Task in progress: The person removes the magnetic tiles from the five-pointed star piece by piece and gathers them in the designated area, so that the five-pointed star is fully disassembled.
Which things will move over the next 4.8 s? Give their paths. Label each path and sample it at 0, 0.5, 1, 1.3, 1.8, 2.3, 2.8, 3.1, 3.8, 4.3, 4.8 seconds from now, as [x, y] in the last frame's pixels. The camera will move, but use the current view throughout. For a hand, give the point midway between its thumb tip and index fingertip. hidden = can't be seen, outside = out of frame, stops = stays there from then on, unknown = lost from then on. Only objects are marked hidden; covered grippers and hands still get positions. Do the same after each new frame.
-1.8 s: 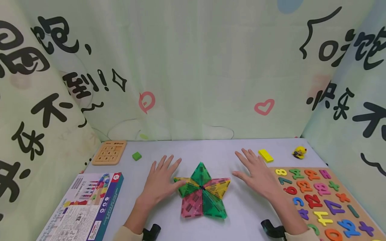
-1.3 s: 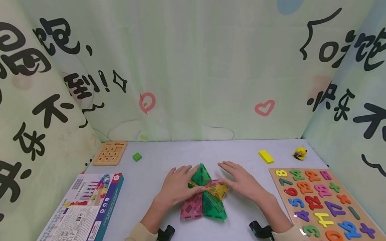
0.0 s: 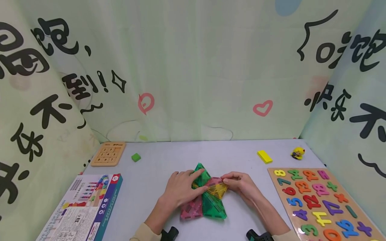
pink triangular magnetic tile: [214, 181] [214, 178] [215, 177] [221, 168] [227, 155] stops
yellow triangular magnetic tile: [218, 190] [218, 190] [218, 190] [218, 190] [218, 190] [218, 190] [218, 190] [218, 190] [218, 190] [218, 189] [225, 177]
left hand: [210, 176] [211, 177] [212, 184] [212, 186] stops
right hand: [226, 177] [227, 177] [228, 174] [235, 166] [239, 152] [237, 152] [239, 154] [231, 165] [227, 182] [229, 180] [235, 170]

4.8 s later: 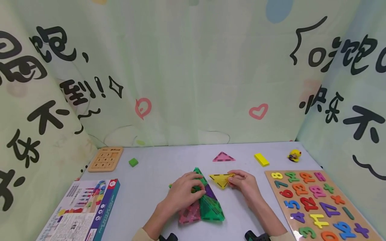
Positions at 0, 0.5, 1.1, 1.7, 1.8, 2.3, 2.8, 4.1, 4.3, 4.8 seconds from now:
yellow triangular magnetic tile: [222, 180] [223, 169] stops
purple triangular magnetic tile: [209, 192] [209, 192] [209, 192] [208, 193] [208, 193] [207, 192] [214, 189] [223, 184] stops
right hand: [233, 173] [234, 164] [231, 169] [217, 192] [216, 192] [214, 191] [220, 187] [230, 181] [224, 192] [219, 202]

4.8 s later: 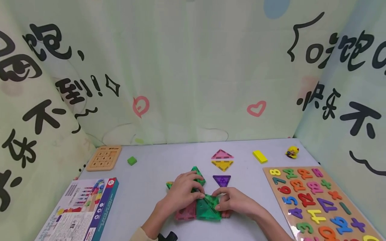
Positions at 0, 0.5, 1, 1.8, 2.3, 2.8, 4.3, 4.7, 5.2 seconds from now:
green triangular magnetic tile: [212, 202] [211, 200] [231, 178] [246, 164] stops
green triangular magnetic tile: [204, 212] [204, 212] [204, 212] [204, 212] [204, 212] [203, 212] [243, 177] stops
right hand: [218, 200] [219, 199] [237, 174] [257, 160] [234, 180] [213, 209] [254, 174] [253, 171] [215, 196]

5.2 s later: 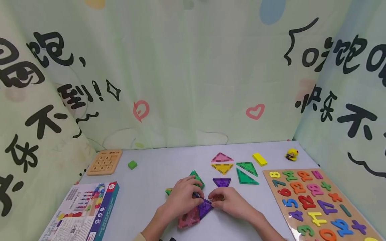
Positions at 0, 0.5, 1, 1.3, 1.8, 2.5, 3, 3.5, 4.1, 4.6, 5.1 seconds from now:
purple triangular magnetic tile: [206, 208] [205, 209] [224, 199] [237, 196] [241, 195] stops
green triangular magnetic tile: [198, 179] [198, 179] [198, 179] [198, 179] [198, 181] [194, 181] [195, 179] [199, 161] [193, 158] stops
green triangular magnetic tile: [168, 192] hidden hidden hidden hidden [179, 206] stops
left hand: [209, 198] [209, 198] [208, 197] [208, 195] [204, 183] [199, 180] stops
right hand: [215, 199] [216, 203] [235, 195] [248, 192] [251, 188] [202, 180] [202, 174] [205, 154] [200, 150] [197, 181] [196, 182]

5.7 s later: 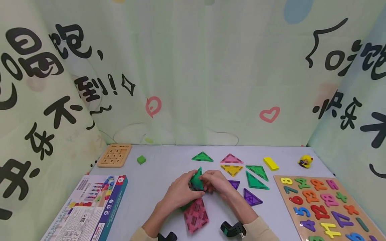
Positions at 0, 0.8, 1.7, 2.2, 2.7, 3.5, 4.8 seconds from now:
green triangular magnetic tile: [197, 180] [200, 170] [201, 167] stops
purple triangular magnetic tile: hidden [201, 190] [201, 190] [201, 189] [199, 190] [203, 181] [203, 181]
yellow triangular magnetic tile: hidden hidden hidden hidden hidden [183, 194] [176, 180]
left hand: [206, 179] [205, 181] [205, 182] [205, 185] [201, 192] [192, 194] [188, 179]
right hand: [206, 178] [211, 166] [210, 168] [204, 189] [203, 190] [198, 192] [197, 193]

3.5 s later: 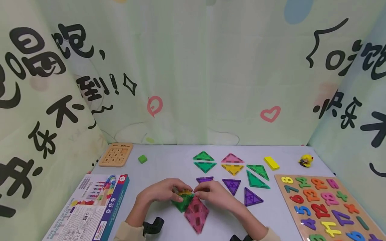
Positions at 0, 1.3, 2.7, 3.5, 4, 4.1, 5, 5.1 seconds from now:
yellow triangular magnetic tile: [185, 192] [177, 179] [178, 160] stops
green triangular magnetic tile: [182, 202] [187, 202] [191, 200] [182, 187] [185, 174] [184, 174] [181, 172] [181, 172]
cluster of pink magnetic tiles: [197, 214] [206, 213] [207, 215] [210, 217] stops
left hand: [193, 193] [189, 178] [194, 198] [183, 185] [186, 173] [186, 172] [198, 198] [198, 197]

